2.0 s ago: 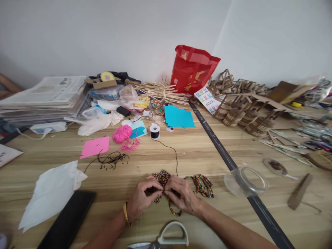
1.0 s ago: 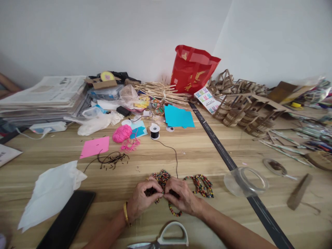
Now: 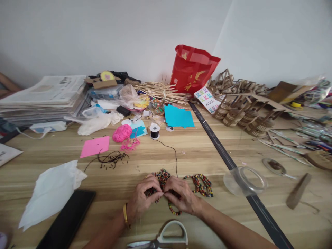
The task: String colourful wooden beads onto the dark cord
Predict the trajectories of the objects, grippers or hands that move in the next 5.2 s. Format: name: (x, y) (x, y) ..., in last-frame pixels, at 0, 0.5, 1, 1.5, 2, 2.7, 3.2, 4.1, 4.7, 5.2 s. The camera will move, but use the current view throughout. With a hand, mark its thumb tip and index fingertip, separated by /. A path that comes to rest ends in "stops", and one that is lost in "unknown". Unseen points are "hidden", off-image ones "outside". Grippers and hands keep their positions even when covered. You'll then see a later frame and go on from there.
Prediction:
left hand: (165, 194)/(162, 197) (164, 190)/(161, 196) (161, 196)/(164, 199) (160, 195)/(162, 198) (160, 190)/(162, 193) (159, 186)/(161, 188) (160, 188)/(162, 191) stops
right hand: (165, 195)/(164, 196) (165, 193)/(163, 196) (167, 188)/(166, 192) (167, 188)/(166, 192) (167, 188)/(166, 192) (167, 188)/(166, 192) (167, 189)/(166, 193) stops

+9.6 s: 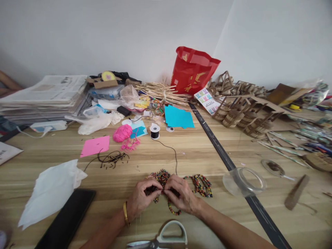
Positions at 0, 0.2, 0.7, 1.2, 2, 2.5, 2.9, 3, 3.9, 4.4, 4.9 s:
left hand: (160, 190)/(162, 192) (160, 190)/(162, 191) (160, 190)/(162, 191) (160, 189)/(162, 192) (156, 184)/(160, 186) (159, 184)/(157, 194) (159, 186)/(158, 194) (159, 186)/(158, 194) (158, 186)/(159, 192) (157, 185)/(160, 185) (158, 186)/(159, 184)
right hand: (166, 191)/(165, 194) (167, 189)/(166, 193) (166, 189)/(165, 193) (165, 191)/(163, 194) (163, 182)/(163, 185) (163, 187)/(162, 190) (162, 188)/(161, 191) (162, 188)/(161, 190) (163, 188)/(160, 190) (165, 184)/(163, 187) (165, 185)/(163, 187)

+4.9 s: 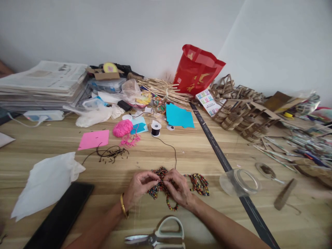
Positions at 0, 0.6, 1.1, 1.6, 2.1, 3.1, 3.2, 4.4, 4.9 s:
right hand: (165, 182)/(164, 184) (164, 183)/(162, 186) (164, 183)/(162, 186) (164, 184)/(162, 186) (163, 183)/(162, 186) (164, 183)/(162, 186) (164, 183)/(162, 186) (162, 188)/(163, 187) (162, 188)/(163, 186)

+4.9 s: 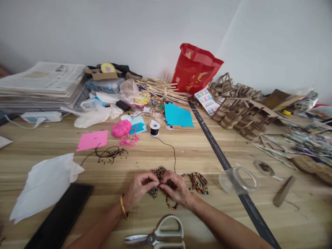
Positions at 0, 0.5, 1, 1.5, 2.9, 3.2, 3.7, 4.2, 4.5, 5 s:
left hand: (159, 183)/(158, 185) (159, 182)/(157, 186) (159, 184)/(158, 188) (159, 183)/(159, 186) (158, 182)/(157, 187) (156, 180)/(156, 185) (159, 193)/(159, 193) (158, 189)/(159, 192) (158, 183)/(160, 187) (157, 181)/(158, 182)
right hand: (161, 187)/(162, 186) (162, 192)/(165, 193) (160, 188)/(160, 188) (162, 185)/(160, 187) (162, 184)/(160, 186) (164, 182)/(162, 185) stops

